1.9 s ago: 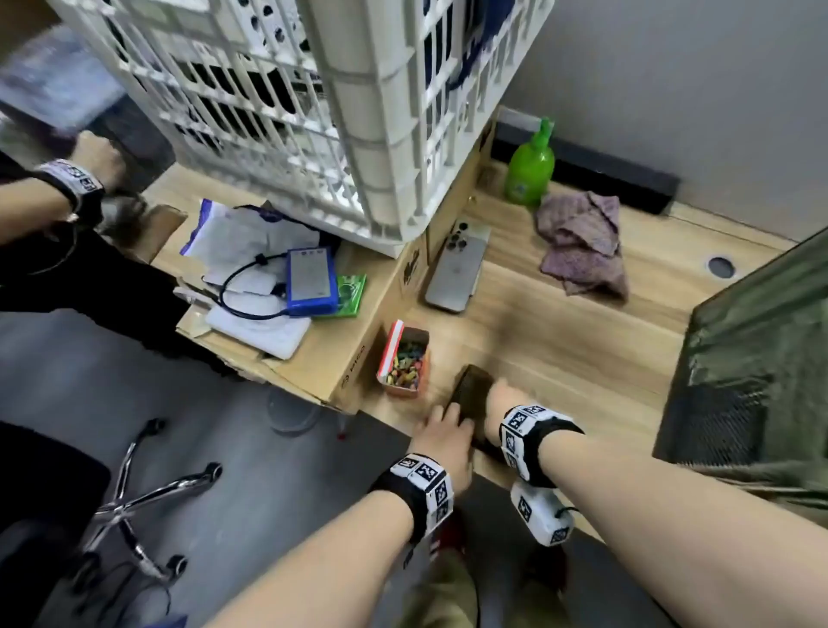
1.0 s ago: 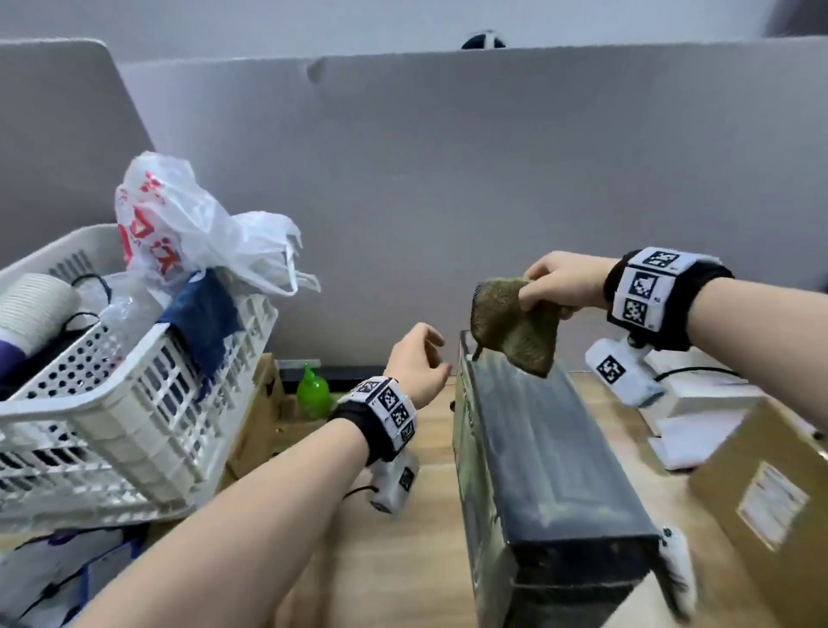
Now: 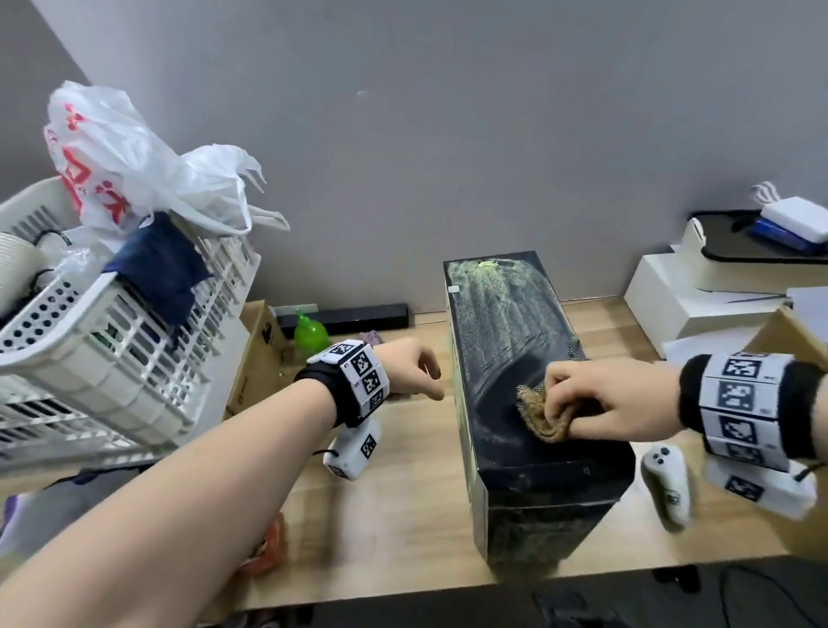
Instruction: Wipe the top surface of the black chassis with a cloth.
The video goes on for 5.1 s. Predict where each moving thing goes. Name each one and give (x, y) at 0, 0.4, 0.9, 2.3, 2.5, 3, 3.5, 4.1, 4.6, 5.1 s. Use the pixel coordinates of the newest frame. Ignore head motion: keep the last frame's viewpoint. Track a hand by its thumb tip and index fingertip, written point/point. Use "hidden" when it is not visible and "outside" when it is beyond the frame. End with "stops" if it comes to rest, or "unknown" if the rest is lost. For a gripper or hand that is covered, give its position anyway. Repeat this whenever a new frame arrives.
olive-brown cloth: (543, 413) (503, 423) (471, 320) (503, 372) (487, 340) (458, 264) (529, 344) (482, 257) (525, 304) (491, 264)
left hand: (441, 393)/(435, 380) (436, 394)/(433, 356) (445, 388)/(420, 360) (484, 385)/(427, 381) (485, 384)/(425, 376) (482, 380)/(425, 363) (497, 362)/(458, 302) (492, 365)/(456, 317) (493, 364)/(457, 317) (493, 364)/(457, 307)
right hand: (570, 434)/(557, 428) (534, 465)/(495, 448) (483, 345)/(457, 338) (524, 390)/(481, 390) (498, 346)/(461, 346) (463, 266)/(439, 264) (545, 359)/(506, 351) (490, 263)/(465, 264) (531, 309)/(501, 311) (495, 268)/(473, 279)

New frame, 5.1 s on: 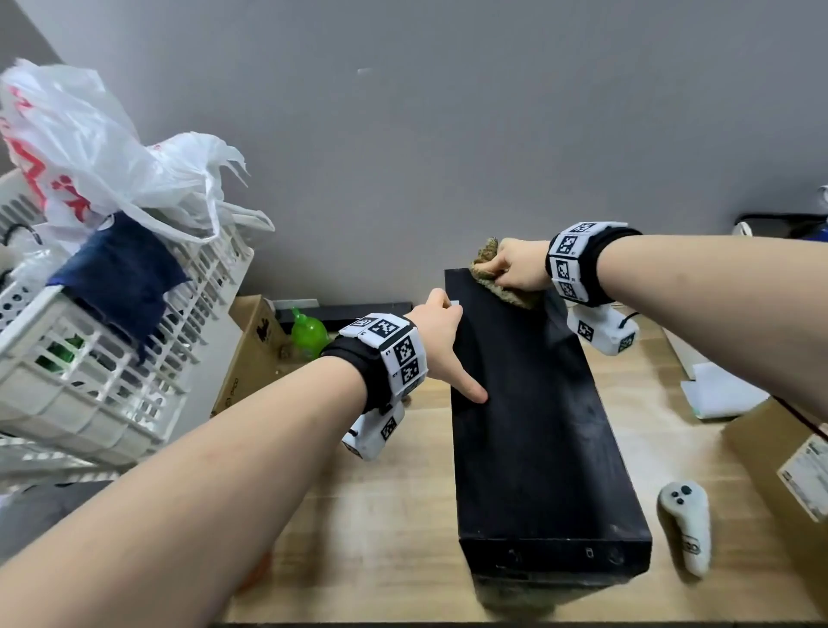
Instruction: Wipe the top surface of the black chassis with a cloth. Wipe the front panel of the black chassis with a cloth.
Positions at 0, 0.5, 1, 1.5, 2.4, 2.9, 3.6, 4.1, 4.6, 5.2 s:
olive-brown cloth: (497, 274) (511, 281) (467, 270) (521, 267) (538, 467) (565, 451) (539, 373) (503, 404) (530, 420) (483, 484)
black computer chassis: (540, 430) (540, 430) (540, 430) (540, 430) (540, 430) (522, 430) (516, 380) (537, 384) stops
left hand: (487, 400)/(454, 324) (484, 399)/(450, 332) (487, 398)/(452, 330) (487, 394)/(461, 330) (507, 523)/(488, 416) (512, 558)/(513, 404) (518, 457)/(518, 341) (471, 367)/(494, 338) (482, 376)/(498, 342) (489, 391)/(498, 342)
right hand: (501, 279)/(475, 291) (522, 276)/(494, 288) (478, 279)/(474, 288) (540, 290)/(523, 282) (551, 567)/(508, 461) (578, 597)/(521, 466) (552, 465)/(525, 388) (515, 449)/(494, 432) (551, 458)/(516, 452) (523, 514)/(495, 491)

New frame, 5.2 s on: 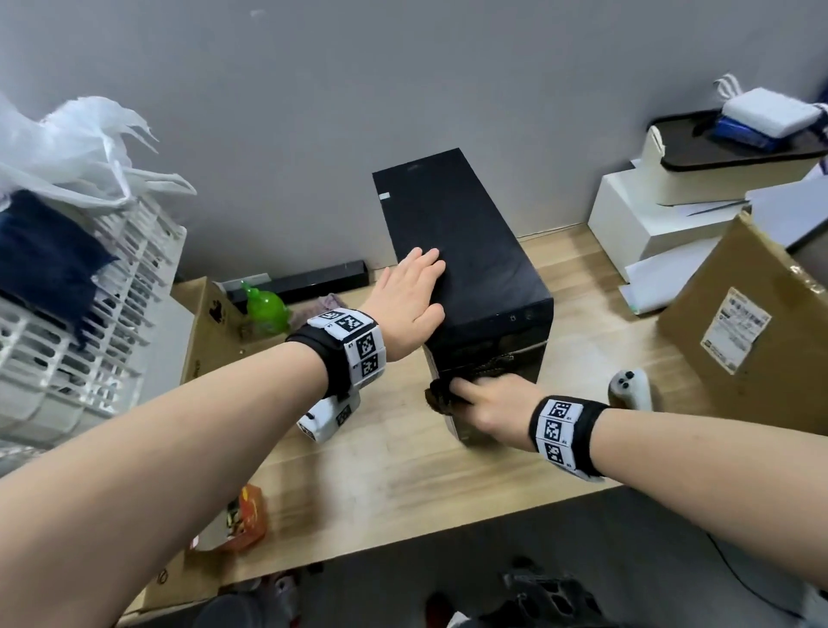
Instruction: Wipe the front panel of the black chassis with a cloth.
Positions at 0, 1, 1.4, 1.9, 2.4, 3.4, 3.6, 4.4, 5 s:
olive-brown cloth: (446, 396) (476, 409) (448, 422) (458, 444) (523, 426) (509, 400) (503, 415) (522, 379) (490, 366)
right hand: (484, 413)/(459, 401) (524, 430)/(478, 419) (486, 432)/(451, 420) (498, 466)/(457, 442) (544, 453)/(502, 428) (539, 400)/(517, 400) (530, 417)/(497, 412) (551, 374)/(530, 371) (518, 372)/(502, 362)

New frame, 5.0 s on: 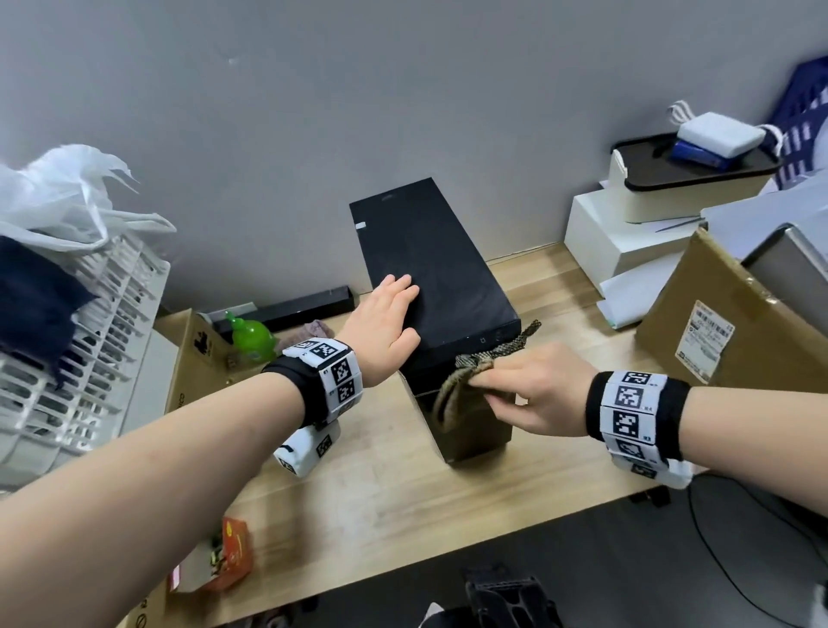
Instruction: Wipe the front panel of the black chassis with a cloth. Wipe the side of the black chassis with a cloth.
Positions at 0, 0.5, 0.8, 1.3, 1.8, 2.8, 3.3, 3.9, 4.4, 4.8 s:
olive-brown cloth: (462, 390) (472, 396) (464, 393) (451, 389) (435, 372) (508, 336) (504, 338) (473, 365) (408, 352) (406, 362)
black computer chassis: (440, 311) (440, 311) (440, 311) (440, 311) (440, 311) (440, 311) (436, 316) (388, 332) (387, 330) (386, 324)
left hand: (406, 330)/(411, 288) (409, 329)/(412, 288) (408, 330)/(411, 288) (407, 330)/(412, 288) (404, 327)/(412, 288) (448, 357)/(418, 290) (448, 376)/(430, 298) (315, 398)/(343, 309) (368, 331)/(354, 312) (371, 327)/(357, 296)
right hand: (488, 395)/(473, 385) (489, 399)/(479, 397) (487, 394)/(477, 393) (473, 386)/(465, 382) (450, 371)/(445, 366) (487, 309)/(491, 310) (483, 305)/(489, 310) (468, 329)/(474, 335) (415, 323)/(419, 329) (413, 381)/(408, 359)

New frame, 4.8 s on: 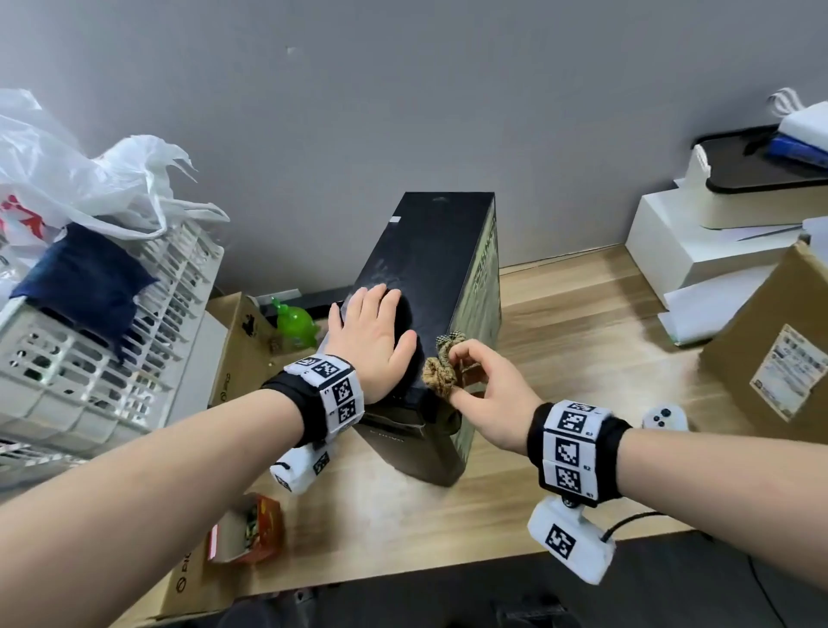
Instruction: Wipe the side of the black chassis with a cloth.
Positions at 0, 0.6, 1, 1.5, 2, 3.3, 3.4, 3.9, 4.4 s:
olive-brown cloth: (444, 370) (488, 241) (471, 325) (494, 226) (485, 325) (442, 433) (445, 422) (443, 404) (462, 414)
left hand: (410, 330)/(397, 295) (409, 331)/(407, 289) (420, 285)/(415, 238) (440, 283)/(437, 232) (442, 281)/(439, 231) (439, 292)/(441, 257) (439, 292)/(442, 256) (448, 301)/(441, 260) (449, 301)/(442, 261)
right hand: (449, 390)/(446, 368) (498, 244)/(488, 227) (477, 327)/(470, 310) (502, 232)/(488, 211) (491, 319)/(479, 311) (451, 440)/(453, 437) (453, 423)/(451, 419) (452, 400)/(456, 387) (465, 411)/(466, 400)

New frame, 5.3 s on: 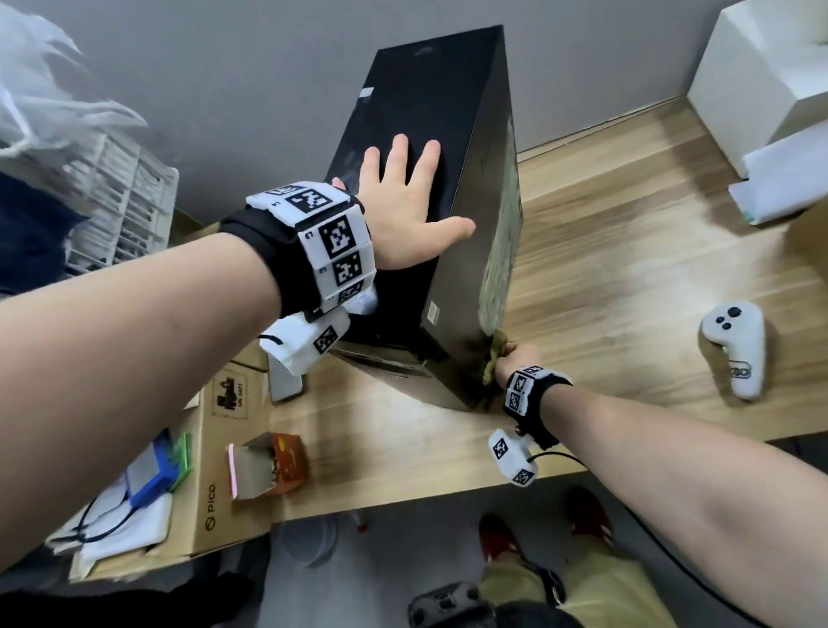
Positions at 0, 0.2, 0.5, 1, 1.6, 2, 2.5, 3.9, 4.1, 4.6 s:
olive-brown cloth: (494, 360) (490, 347) (476, 277) (496, 311) (498, 343) (488, 226) (504, 312) (523, 206) (519, 262) (516, 265)
left hand: (466, 219)/(431, 140) (468, 218)/(432, 137) (472, 223)/(433, 139) (468, 222)/(431, 138) (466, 236)/(434, 136) (468, 244)/(435, 138) (477, 139)/(458, 77) (464, 157)/(458, 75) stops
right hand: (505, 363)/(494, 359) (496, 348)/(484, 336) (482, 274)/(465, 268) (497, 313)/(488, 296) (503, 344)/(496, 343) (491, 224)/(483, 206) (506, 319)/(496, 318) (523, 214)/(514, 219) (528, 265)/(518, 268) (516, 256)/(512, 258)

